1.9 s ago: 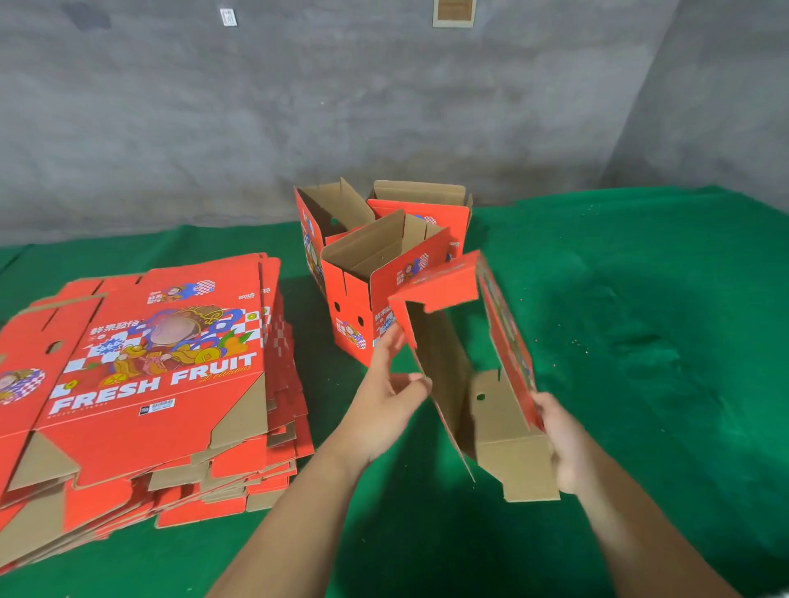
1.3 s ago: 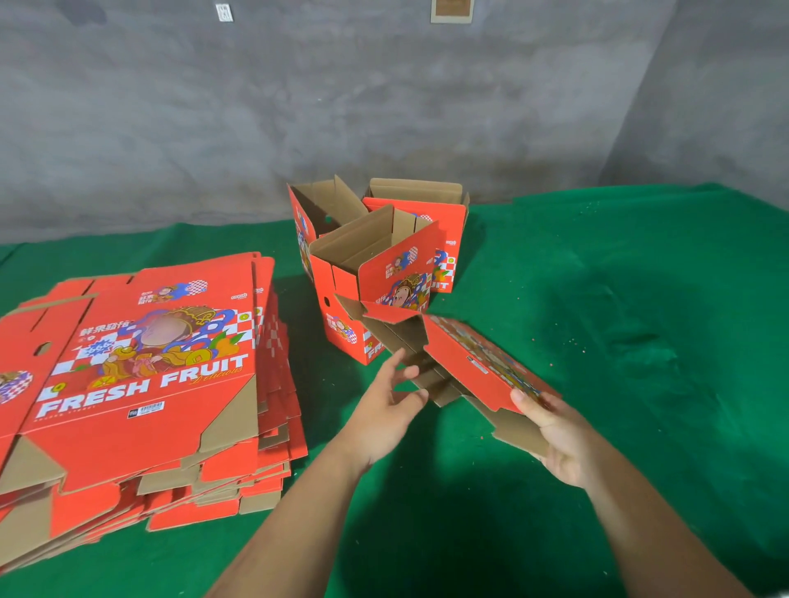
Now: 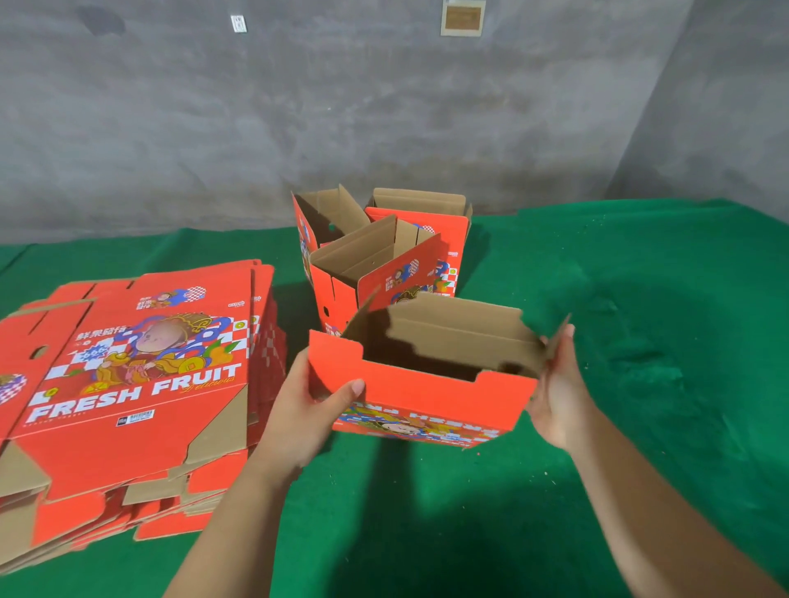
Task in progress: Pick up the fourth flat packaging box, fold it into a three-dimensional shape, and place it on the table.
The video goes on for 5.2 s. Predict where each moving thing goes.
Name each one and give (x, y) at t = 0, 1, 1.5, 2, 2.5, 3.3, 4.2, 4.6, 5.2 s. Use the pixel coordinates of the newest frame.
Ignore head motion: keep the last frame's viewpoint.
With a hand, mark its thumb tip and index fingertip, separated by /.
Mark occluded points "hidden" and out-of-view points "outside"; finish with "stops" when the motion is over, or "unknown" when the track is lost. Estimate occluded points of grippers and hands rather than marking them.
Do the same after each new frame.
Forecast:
red Fresh Fruit cardboard box: (432, 376) (459, 379) (458, 377) (448, 372) (454, 382) (483, 334) (435, 290) (414, 281) (469, 272)
left hand: (359, 384)/(344, 354) (372, 367)/(349, 330) (399, 355)/(396, 336) (395, 339)/(377, 296) (413, 355)/(378, 321) (383, 339)/(369, 314) (385, 356)/(366, 324) (381, 350)/(356, 331) (408, 337)/(401, 318)
right hand: (565, 325)/(507, 331) (518, 332)/(535, 296) (498, 357)/(495, 311) (495, 361)/(479, 324) (476, 359)/(488, 317) (536, 322)/(521, 326) (493, 350)/(486, 317) (468, 352)/(474, 336) (410, 364)/(401, 345)

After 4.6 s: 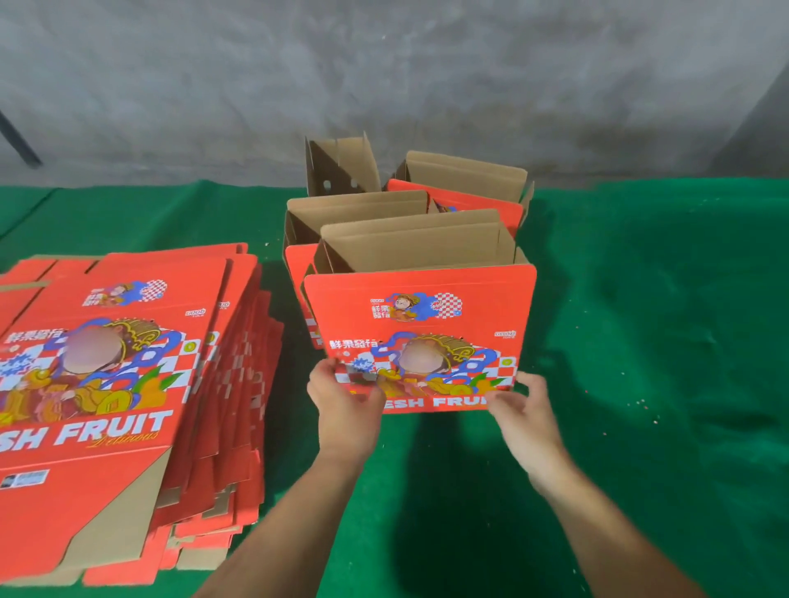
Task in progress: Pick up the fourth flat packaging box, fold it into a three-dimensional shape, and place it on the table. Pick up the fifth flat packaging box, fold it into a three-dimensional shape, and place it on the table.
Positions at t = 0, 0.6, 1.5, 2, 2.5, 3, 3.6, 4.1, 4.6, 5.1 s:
red Fresh Fruit cardboard box: (422, 318) outside stops
red Fresh Fruit cardboard box: (80, 401) (80, 401) (273, 371) (461, 352) (491, 416) (503, 375) (469, 378) (483, 400) (474, 423) (436, 426)
left hand: (375, 389)/(345, 361) (409, 386)/(405, 354) (393, 457)/(387, 386) (295, 396)/(209, 354) (265, 386)/(262, 377) (332, 437)/(328, 413) (372, 501)/(326, 403) (301, 450)/(318, 447) (317, 430)/(293, 395) (302, 405)/(261, 379)
right hand: (493, 405)/(506, 383) (410, 417)/(403, 385) (384, 382)/(374, 369) (590, 395)/(564, 375) (632, 429)/(610, 423) (612, 415)/(606, 409) (560, 431)/(558, 427) (570, 466)/(584, 460) (595, 477)/(581, 473) (584, 468)/(562, 463)

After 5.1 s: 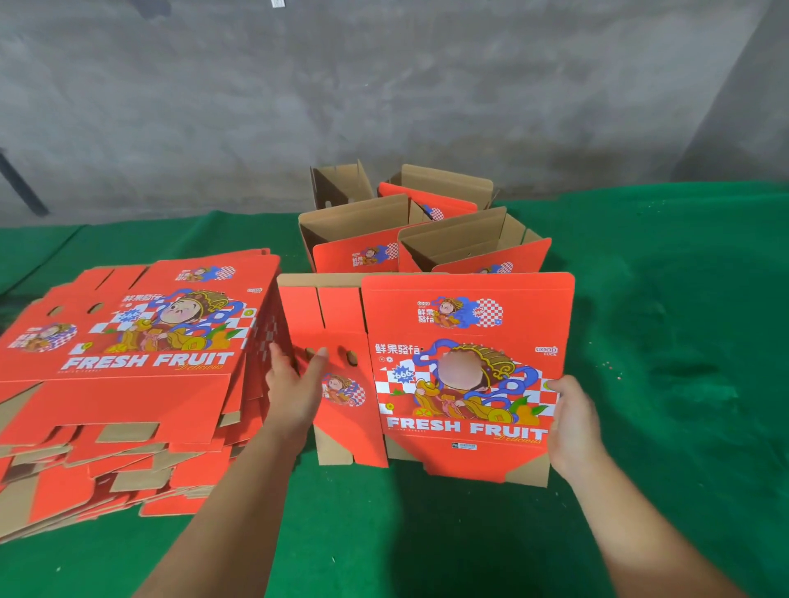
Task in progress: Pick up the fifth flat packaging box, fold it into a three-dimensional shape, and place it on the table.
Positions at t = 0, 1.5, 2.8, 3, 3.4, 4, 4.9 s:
red Fresh Fruit cardboard box: (432, 374) (414, 414) (393, 398) (392, 399) (397, 388) (397, 393) (382, 415)
left hand: (328, 350)/(292, 341) (313, 364)/(333, 358) (341, 459)/(310, 430) (345, 459)/(322, 421) (342, 446)/(293, 390) (288, 379)/(310, 397) (304, 361)/(292, 315)
right hand: (545, 384)/(529, 386) (516, 370)/(488, 381) (462, 423)/(498, 359) (456, 425)/(487, 373) (469, 416)/(506, 365) (487, 389)/(502, 388) (488, 425)/(498, 395)

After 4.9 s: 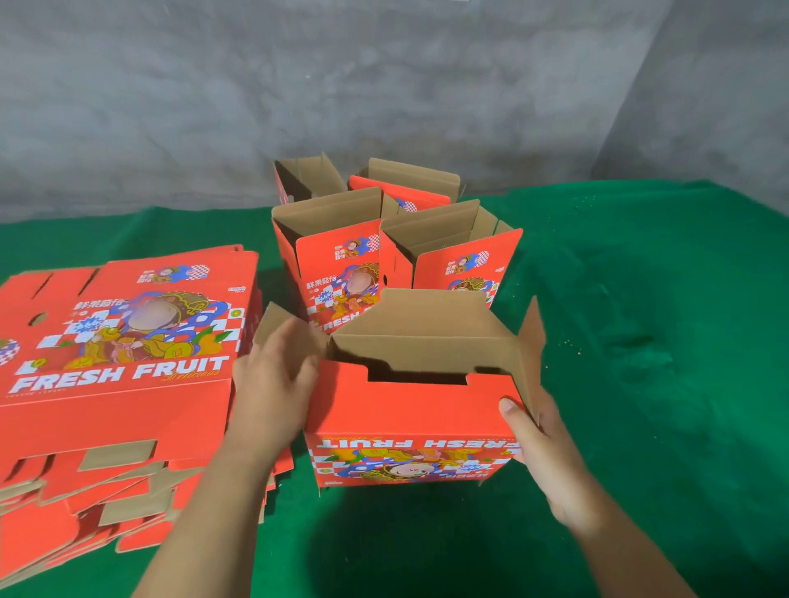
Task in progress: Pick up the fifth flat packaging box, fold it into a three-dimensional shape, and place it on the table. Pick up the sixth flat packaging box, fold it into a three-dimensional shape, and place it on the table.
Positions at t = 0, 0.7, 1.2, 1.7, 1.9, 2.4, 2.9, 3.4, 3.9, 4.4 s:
red Fresh Fruit cardboard box: (417, 401) (412, 409) (419, 426) (428, 430) (429, 373) (400, 308) (397, 214) (402, 165) stops
left hand: (319, 357)/(301, 310) (374, 366)/(362, 324) (394, 405)/(355, 343) (321, 368)/(336, 367) (328, 382)/(320, 328) (352, 385)/(321, 334) (348, 276)/(314, 224) (379, 207)/(379, 213) (291, 287)/(295, 272) (270, 356)/(262, 329)
right hand: (502, 401)/(508, 373) (488, 423)/(486, 380) (449, 411)/(500, 354) (510, 356)/(516, 353) (530, 351)/(541, 345) (496, 381)/(507, 344) (483, 282)/(482, 268) (412, 226)/(430, 189) (303, 321)/(302, 296) (268, 326)/(267, 318)

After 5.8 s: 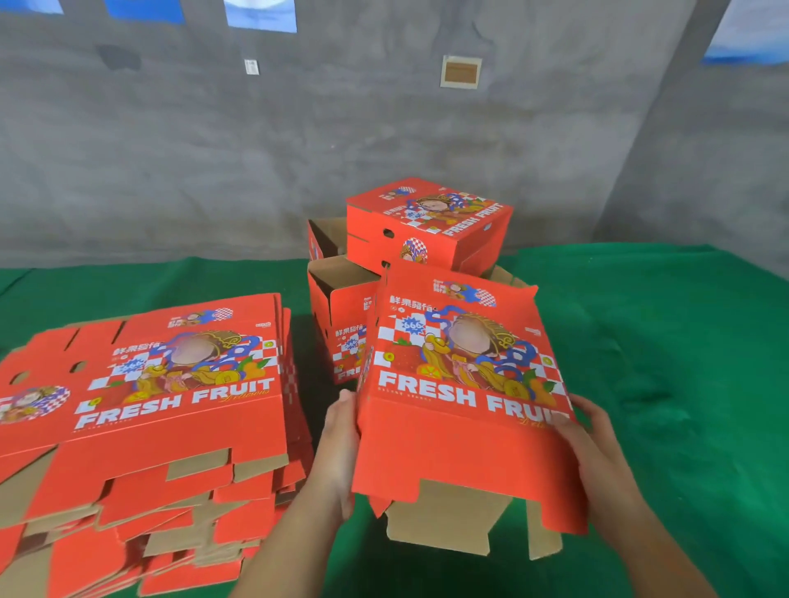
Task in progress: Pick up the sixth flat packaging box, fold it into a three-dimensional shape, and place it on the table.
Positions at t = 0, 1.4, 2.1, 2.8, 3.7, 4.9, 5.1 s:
red Fresh Fruit cardboard box: (466, 395) (451, 419) (430, 427) (422, 426) (450, 429) (443, 451) (443, 452)
left hand: (354, 388)/(380, 402) (343, 380)/(339, 385) (380, 409)/(315, 385) (351, 378)/(348, 388) (487, 463)/(446, 394) (369, 406)/(339, 360) (361, 415)/(368, 392)
right hand: (550, 413)/(560, 392) (536, 386)/(503, 410) (491, 382)/(505, 360) (544, 369)/(548, 361) (469, 405)/(513, 351) (551, 394)/(549, 384) (505, 422)/(520, 373)

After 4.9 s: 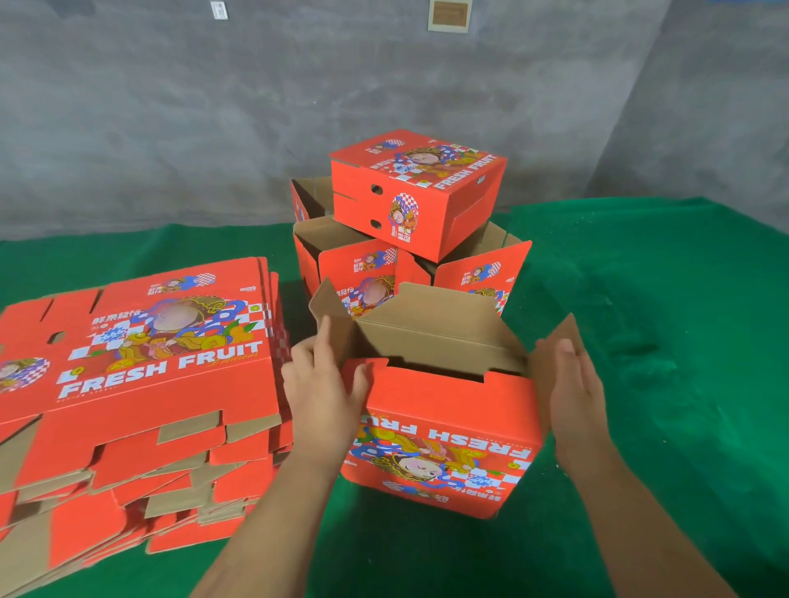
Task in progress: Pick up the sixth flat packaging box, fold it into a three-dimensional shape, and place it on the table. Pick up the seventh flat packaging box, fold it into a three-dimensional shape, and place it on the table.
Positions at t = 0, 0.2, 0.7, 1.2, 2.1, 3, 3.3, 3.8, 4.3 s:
red Fresh Fruit cardboard box: (438, 407) (438, 408) (435, 406) (433, 420) (445, 339) (445, 371) (424, 327) (399, 296) (400, 303)
left hand: (362, 367)/(330, 322) (355, 375)/(361, 353) (396, 348)/(385, 298) (398, 368)/(364, 327) (388, 364)/(377, 348) (392, 396)/(366, 366) (381, 330)/(348, 316) (352, 326)/(348, 313) (285, 357)/(278, 316)
right hand: (546, 347)/(544, 338) (499, 376)/(514, 327) (491, 391)/(478, 354) (467, 396)/(502, 353) (518, 385)/(514, 359) (487, 419)/(499, 401) (474, 355)/(477, 343) (384, 327)/(418, 311) (295, 340)/(299, 337)

